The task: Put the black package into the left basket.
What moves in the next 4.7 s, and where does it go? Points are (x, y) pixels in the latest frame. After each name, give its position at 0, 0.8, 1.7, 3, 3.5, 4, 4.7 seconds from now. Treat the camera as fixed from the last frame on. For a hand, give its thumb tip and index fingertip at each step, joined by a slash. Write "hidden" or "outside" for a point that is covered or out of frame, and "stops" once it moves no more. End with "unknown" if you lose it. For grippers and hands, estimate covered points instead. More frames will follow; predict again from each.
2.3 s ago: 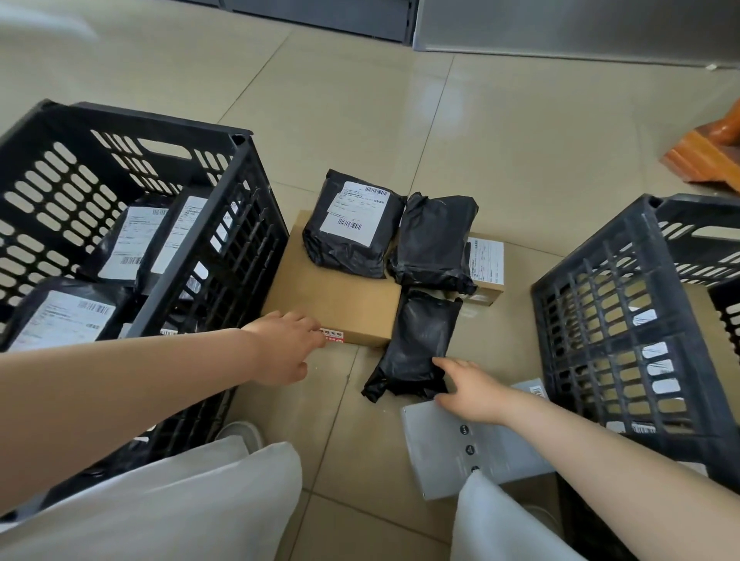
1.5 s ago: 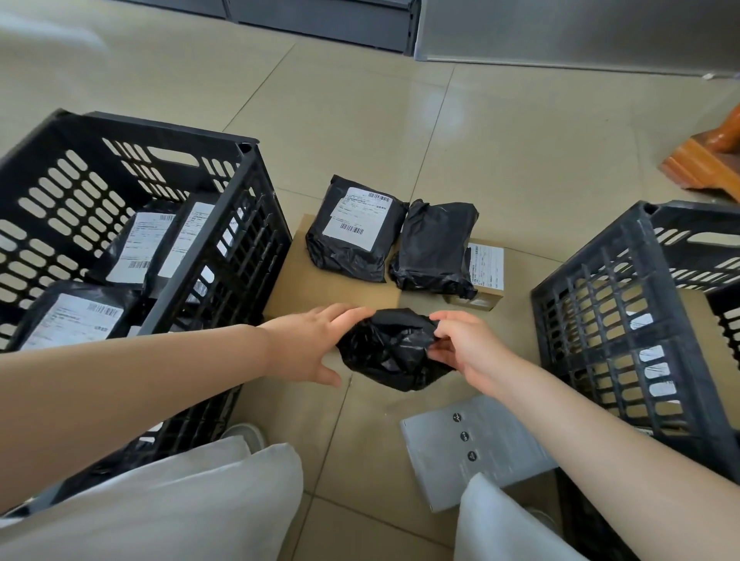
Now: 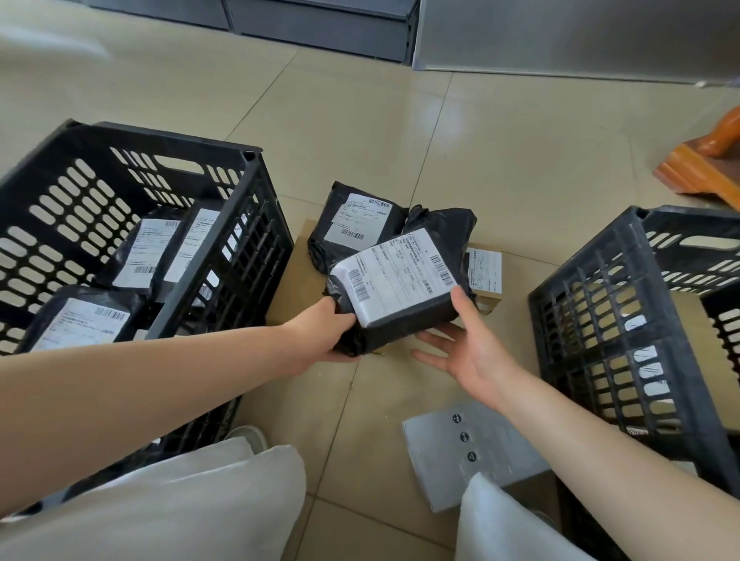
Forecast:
black plastic package with white label: (397, 289) (336, 257) (89, 165) (135, 236) stops
left hand: (357, 319)/(359, 309) (293, 211)/(320, 247) (48, 188)/(53, 178) (156, 264)/(124, 240) (148, 262)/(118, 238) (220, 159)/(188, 124) (370, 266)/(367, 228)
right hand: (445, 292)/(429, 297) (386, 206)/(386, 231) (145, 300)/(166, 257) (121, 335)/(173, 261) (123, 334)/(173, 261) (261, 304)/(265, 248) (476, 302)/(476, 273)

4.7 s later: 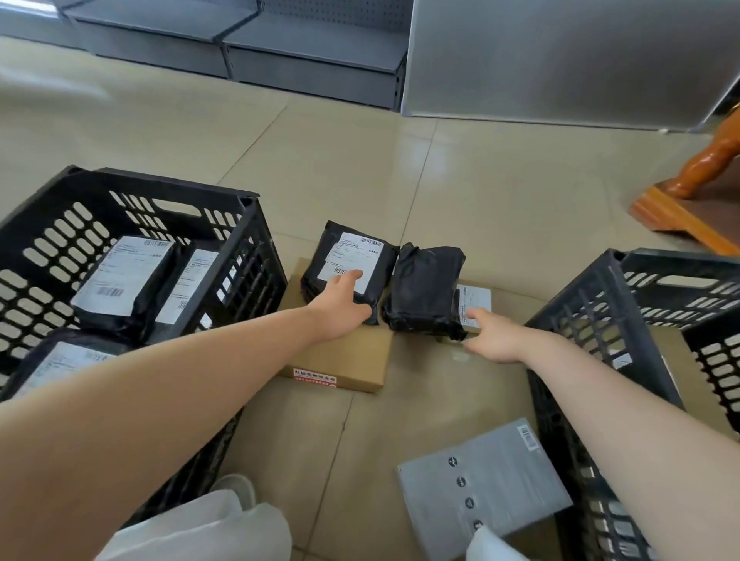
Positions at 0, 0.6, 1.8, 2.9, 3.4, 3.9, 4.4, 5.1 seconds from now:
black plastic package with white label: (424, 289) (425, 290) (415, 320) (401, 301) (405, 293) (347, 293) (282, 253) (84, 320)
left hand: (364, 307)/(360, 269) (334, 292)/(343, 280) (407, 320)/(396, 269) (367, 315)/(367, 316) (356, 284)/(348, 287) (340, 301)/(339, 303) (252, 287)/(243, 247) (31, 345)/(41, 335)
right hand: (467, 341)/(467, 312) (443, 338)/(453, 342) (430, 273)/(420, 269) (407, 316)/(407, 325) (419, 307)/(419, 307) (380, 290)/(385, 286) (286, 286)/(300, 286) (122, 395)/(174, 319)

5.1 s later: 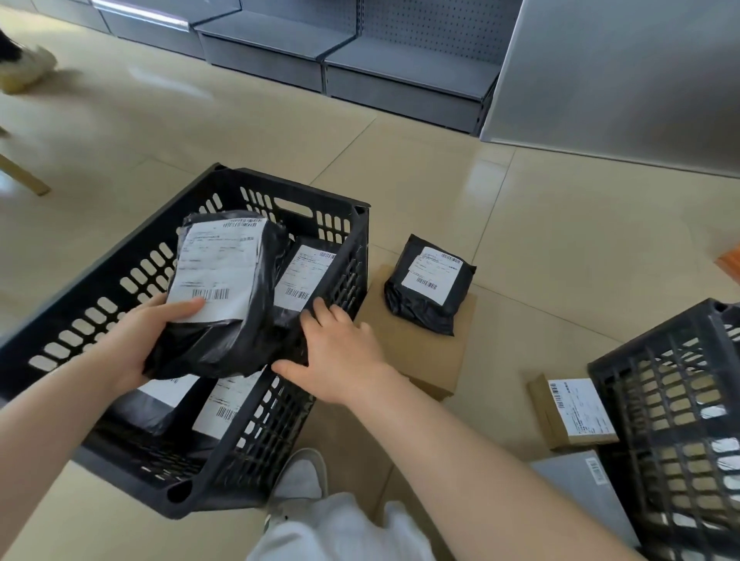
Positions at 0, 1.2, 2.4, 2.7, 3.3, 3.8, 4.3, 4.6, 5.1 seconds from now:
black plastic package with white label: (220, 291) (187, 350) stops
squarish black package with white label: (429, 283) (429, 283) (429, 283) (429, 283) (429, 283) (449, 371) (464, 383) (501, 351) (599, 278)
large flat cardboard box: (414, 335) (414, 335) (414, 335) (429, 334) (422, 341) (413, 435) (418, 425) stops
left hand: (204, 306)/(208, 299) (216, 397)/(248, 338) (392, 359)/(390, 322) (396, 342)/(392, 308) (395, 349)/(396, 318) (372, 419)/(387, 404) (385, 382)/(380, 385) (417, 319)/(412, 334) (539, 239)/(535, 244)
right hand: (274, 357)/(307, 302) (285, 362)/(306, 300) (434, 383)/(441, 360) (439, 384)/(443, 346) (443, 373)/(439, 349) (450, 417)/(464, 416) (457, 404)/(455, 410) (507, 372)/(520, 375) (639, 294)/(622, 296)

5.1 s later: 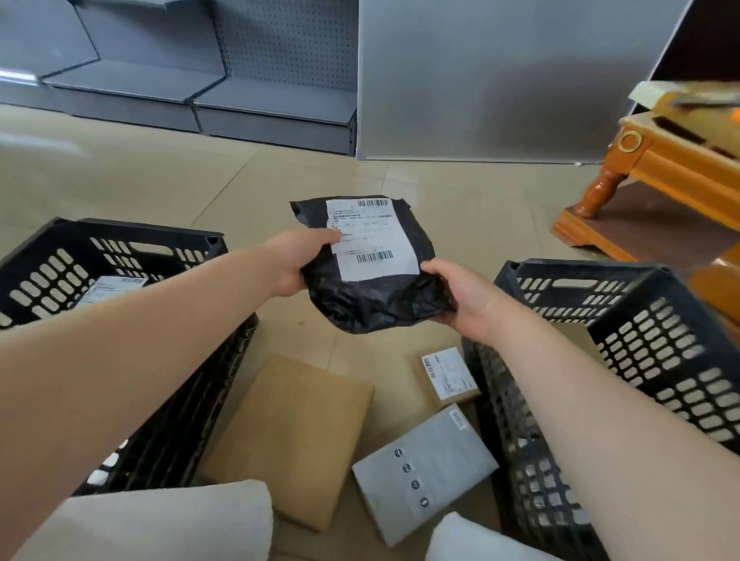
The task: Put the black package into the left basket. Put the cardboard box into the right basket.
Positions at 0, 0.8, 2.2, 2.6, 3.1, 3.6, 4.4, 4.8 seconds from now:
squarish black package with white label: (370, 261) (505, 328) (87, 320) (42, 407) (33, 425) (70, 411) stops
left hand: (341, 239)/(345, 244) (473, 320)/(471, 325) (46, 344)/(52, 337) (23, 401)/(25, 406) (107, 416)/(75, 363) (112, 422)/(81, 347) (255, 352)/(287, 315) (264, 422)/(232, 404)
right hand: (418, 268)/(409, 272) (525, 332)/(518, 326) (153, 397)/(138, 359) (172, 448)/(148, 407) (147, 441)/(106, 397) (160, 446)/(125, 401) (358, 415)/(360, 381) (363, 419)/(366, 422)

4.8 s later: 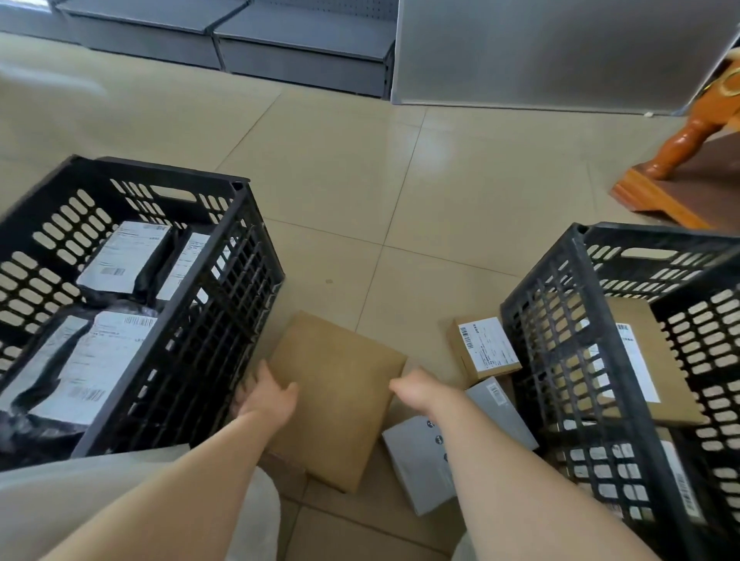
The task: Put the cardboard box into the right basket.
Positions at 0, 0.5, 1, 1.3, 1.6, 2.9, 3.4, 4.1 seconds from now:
large flat cardboard box: (330, 397) (328, 397) (335, 296) (341, 303) (342, 326) (367, 309) (470, 251) (737, 287)
left hand: (291, 382)/(258, 361) (268, 368)/(248, 376) (246, 304)/(275, 318) (250, 300)/(273, 315) (269, 308)/(287, 321) (330, 241)/(330, 236) (409, 170)/(400, 163) (649, 340)/(606, 282)
right hand: (395, 388)/(398, 390) (370, 380)/(376, 383) (438, 285)/(406, 299) (426, 284)/(411, 327) (425, 313)/(410, 319) (439, 347)/(424, 344) (559, 278)/(534, 278) outside

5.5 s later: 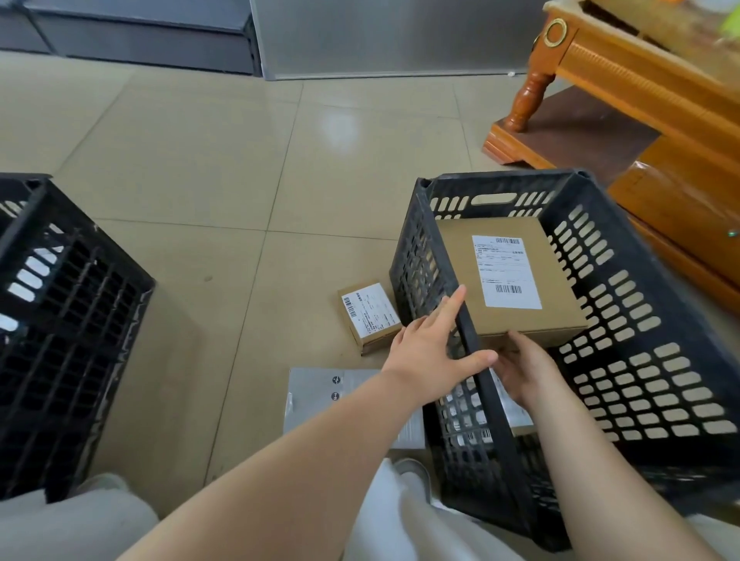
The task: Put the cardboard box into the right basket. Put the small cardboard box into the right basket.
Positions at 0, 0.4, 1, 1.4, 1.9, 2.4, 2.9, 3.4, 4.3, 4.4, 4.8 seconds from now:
large flat cardboard box: (506, 281) (508, 280) (512, 277) (496, 275) stops
small cardboard box with white label: (369, 316) (369, 316) (369, 316) (369, 316) (369, 316) (369, 316) (345, 314) (322, 283) (408, 259) (439, 256) (531, 277)
left hand: (496, 352)/(463, 280) (495, 352)/(463, 281) (492, 350)/(463, 280) (417, 327)/(410, 288) (318, 395)/(305, 349) (329, 433)/(315, 366) (328, 430)/(315, 364) (318, 318)/(299, 313) (404, 278)/(370, 263) (433, 274)/(397, 255) (491, 333)/(458, 271)
right hand: (506, 329)/(499, 332) (506, 319)/(504, 329) (507, 317)/(509, 325) (529, 262)/(572, 254) (371, 314)/(387, 269) (362, 347)/(384, 317) (347, 350)/(370, 331) (327, 323)/(356, 298) (435, 295)/(433, 284) (462, 293)/(458, 279) (554, 303)/(554, 296)

